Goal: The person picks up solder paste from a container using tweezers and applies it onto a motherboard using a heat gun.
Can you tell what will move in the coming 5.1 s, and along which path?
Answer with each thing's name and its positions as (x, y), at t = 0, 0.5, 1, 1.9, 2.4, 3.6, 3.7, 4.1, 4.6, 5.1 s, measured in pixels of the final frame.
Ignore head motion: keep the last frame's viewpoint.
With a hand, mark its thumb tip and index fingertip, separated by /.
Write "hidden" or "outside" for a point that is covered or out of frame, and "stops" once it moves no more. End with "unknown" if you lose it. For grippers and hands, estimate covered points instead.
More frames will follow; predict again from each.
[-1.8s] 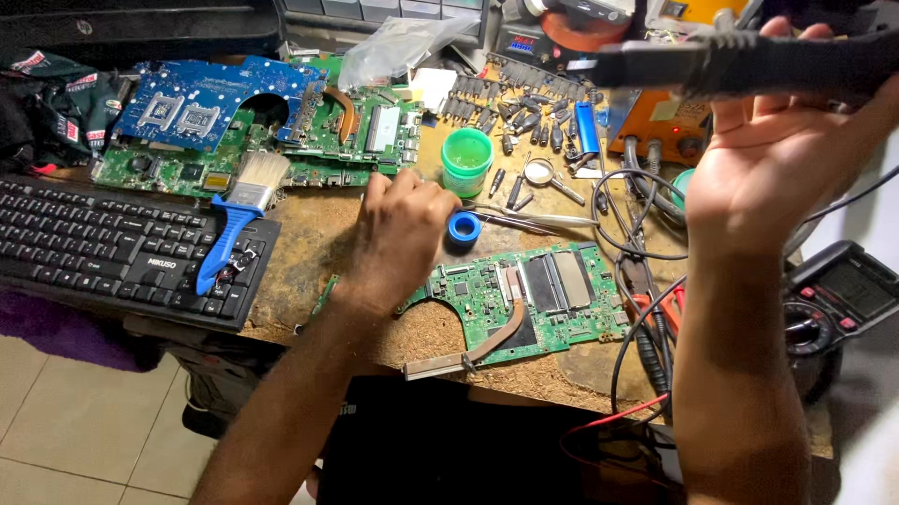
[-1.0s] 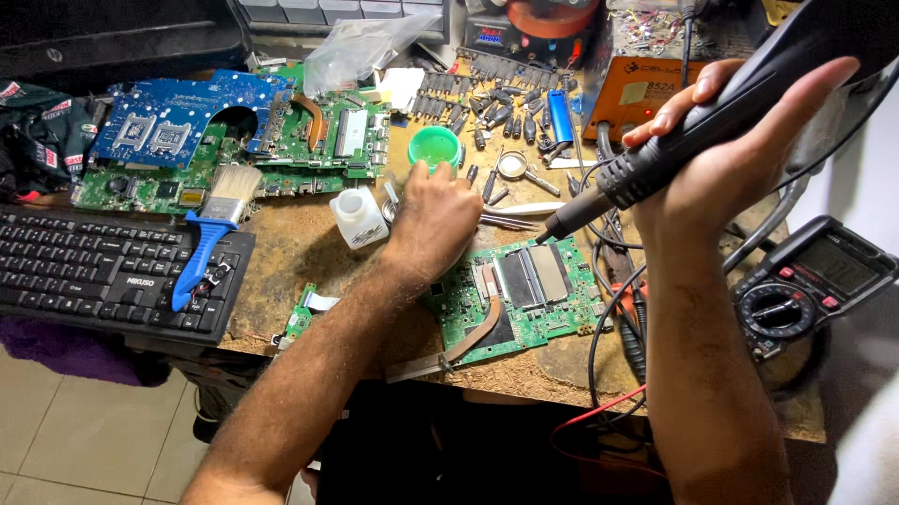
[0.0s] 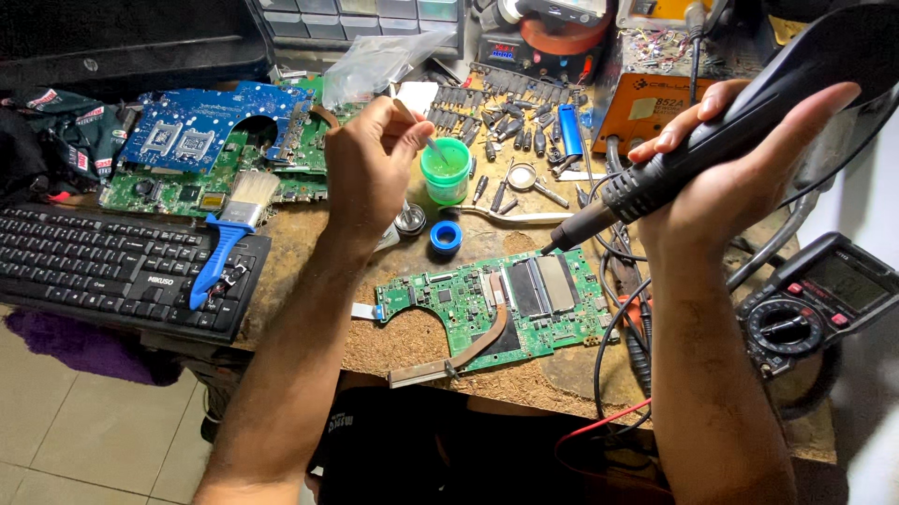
black heat gun: (744, 123) (734, 125) (723, 126) (544, 151) (505, 155) (510, 144) (518, 144) (518, 148) (508, 153) (500, 160)
metal tweezers: (419, 129) (414, 135) (404, 121) (349, 250) (368, 264) (385, 269) stops
left hand: (431, 125)/(424, 122) (433, 135)/(421, 136) (405, 105)/(398, 110) (358, 251)/(359, 248) (392, 278)/(385, 268) (404, 281)/(397, 274) stops
right hand: (842, 106)/(719, 111) (829, 103)/(704, 116) (819, 107)/(702, 117) (546, 164)/(560, 115) (495, 172)/(514, 155) (490, 171)/(504, 147) (498, 178)/(523, 129) (496, 176)/(520, 132) (488, 180)/(504, 140) (473, 190)/(494, 155)

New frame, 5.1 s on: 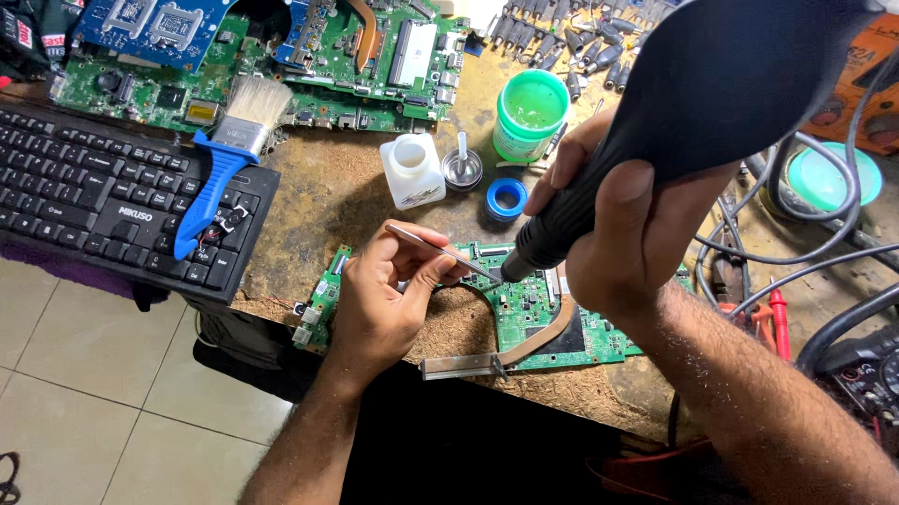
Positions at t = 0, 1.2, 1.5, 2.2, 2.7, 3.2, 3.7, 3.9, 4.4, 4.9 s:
black heat gun: (681, 118) (671, 131) (670, 123) (667, 126) (660, 128) (676, 116) (688, 107) (665, 131) (664, 139) (660, 153)
metal tweezers: (441, 251) (425, 244) (425, 241) (426, 241) (429, 243) (429, 241) (422, 239) (414, 240) stops
left hand: (451, 258)/(444, 247) (438, 251)/(432, 240) (435, 245)/(432, 235) (435, 244)/(432, 235) (439, 245)/(432, 237) (439, 246)/(432, 236) (429, 246)/(422, 230) (419, 244)/(410, 227) stops
right hand: (630, 164)/(657, 106) (615, 186)/(660, 105) (607, 185)/(629, 129) (605, 185)/(607, 138) (593, 188)/(597, 141) (618, 175)/(685, 89) (634, 166)/(661, 116) (597, 192)/(659, 104) (591, 202)/(608, 150) (591, 219)/(618, 150)

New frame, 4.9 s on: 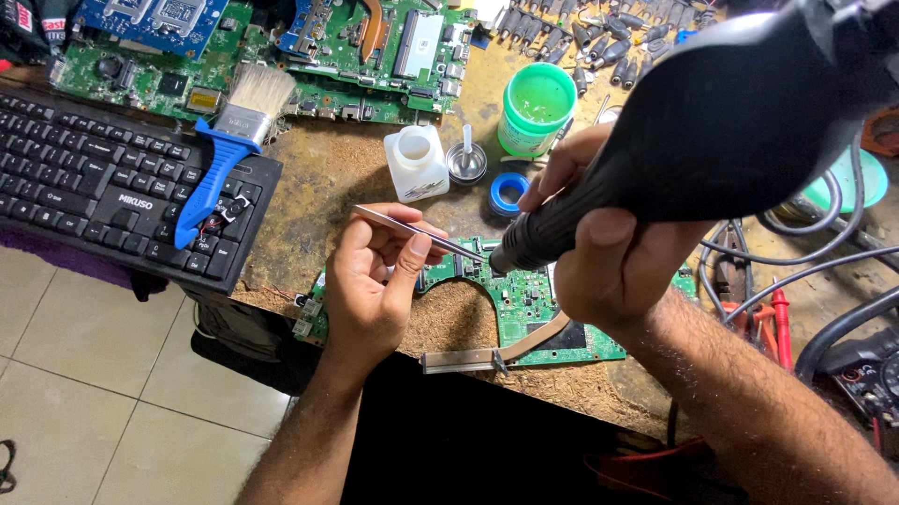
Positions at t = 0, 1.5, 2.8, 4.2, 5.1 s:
black heat gun: (674, 147) (819, 103) (714, 147) (691, 152) (692, 152)
left hand: (424, 238)/(418, 219) (432, 243)/(427, 229) (434, 242)/(432, 231) stops
right hand: (603, 213)/(630, 144) (736, 154)/(734, 22) (624, 192)/(662, 70) (609, 196)/(645, 79) (608, 196)/(645, 78)

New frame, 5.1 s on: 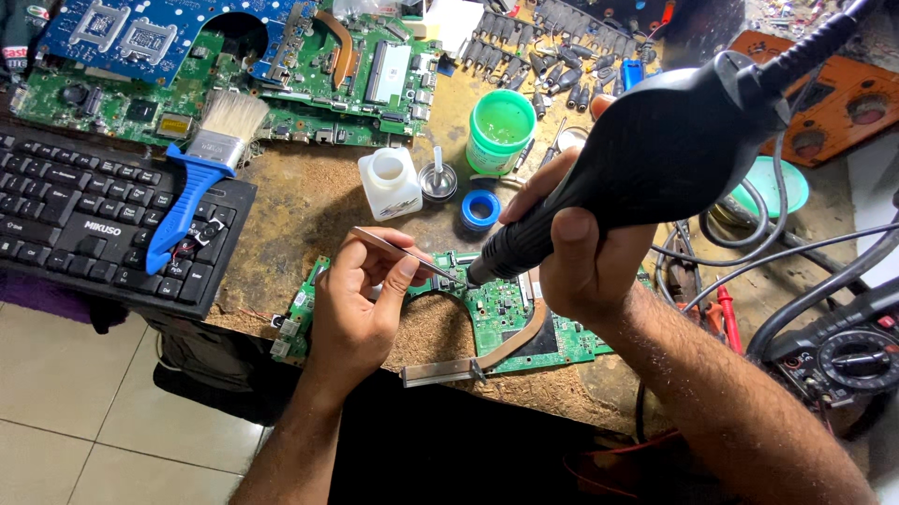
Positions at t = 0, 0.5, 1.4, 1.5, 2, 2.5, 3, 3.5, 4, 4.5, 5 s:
right hand: (566, 207)/(592, 102) (564, 207)/(589, 103) (560, 213)/(584, 108) (557, 213)/(555, 124) (558, 213)/(575, 117) (556, 211)/(565, 117) (562, 195)/(570, 101) (556, 199)/(520, 213) (556, 210)/(572, 113) (558, 215)/(555, 124) (548, 220)/(565, 126)

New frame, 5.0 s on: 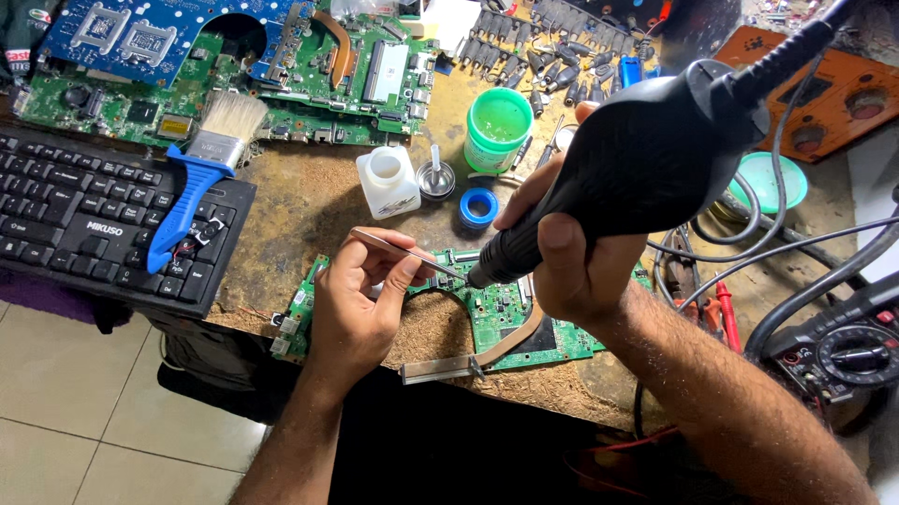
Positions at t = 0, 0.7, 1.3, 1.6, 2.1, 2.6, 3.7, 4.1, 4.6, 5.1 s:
black heat gun: (618, 170) (616, 170) (629, 146) (632, 151) (639, 149) (663, 128) (892, 112) outside outside outside
metal tweezers: (409, 254) (405, 254) (405, 253) (405, 253) (408, 252) (425, 254) (465, 109) (465, 104) (463, 101) (459, 97)
left hand: (414, 258)/(412, 248) (411, 258)/(408, 248) (411, 257)/(409, 247) (411, 257)/(409, 247) (412, 257)/(408, 244) (436, 259)/(428, 248) (478, 113)/(467, 107) (477, 111)/(470, 101) (471, 98)/(455, 106) (477, 111)/(463, 102)
right hand: (543, 216)/(561, 123) (546, 214)/(550, 127) (559, 190)/(530, 190) (557, 194)/(529, 199) (565, 194)/(568, 114) (583, 168)/(569, 123) (889, 133)/outside outside outside outside

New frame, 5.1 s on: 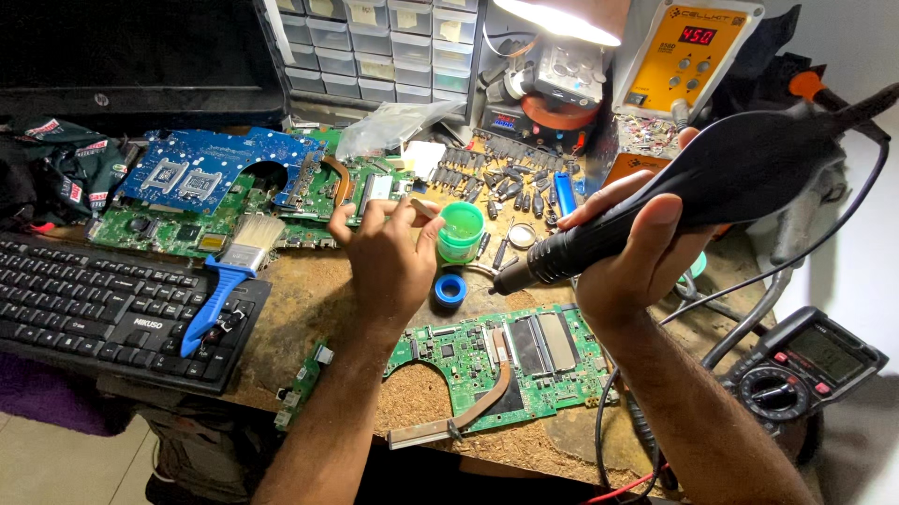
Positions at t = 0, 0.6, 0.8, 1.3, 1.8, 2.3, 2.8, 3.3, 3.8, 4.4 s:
black heat gun: (685, 189) (684, 190) (681, 190) (633, 215) (595, 241) (583, 251) (585, 248) (593, 247) (584, 249) (577, 240)
metal tweezers: (426, 212) (428, 201) (421, 202) (392, 301) (410, 330) (411, 334) (414, 333) (411, 331) stops
left hand: (441, 221)/(429, 215) (435, 205)/(426, 203) (426, 202)/(416, 206) (393, 304)/(388, 296) (413, 331)/(409, 327) (415, 334)/(412, 329) (417, 334)/(415, 328) (417, 333)/(413, 328) (416, 334)/(413, 328) (408, 332)/(406, 325)
right hand: (669, 199)/(687, 131) (666, 203)/(689, 131) (668, 203)/(686, 135) (624, 225)/(637, 153) (560, 264)/(572, 199) (546, 276)/(543, 214) (549, 275)/(555, 207) (554, 272)/(568, 204) (546, 271)/(559, 210) (540, 269)/(549, 210)

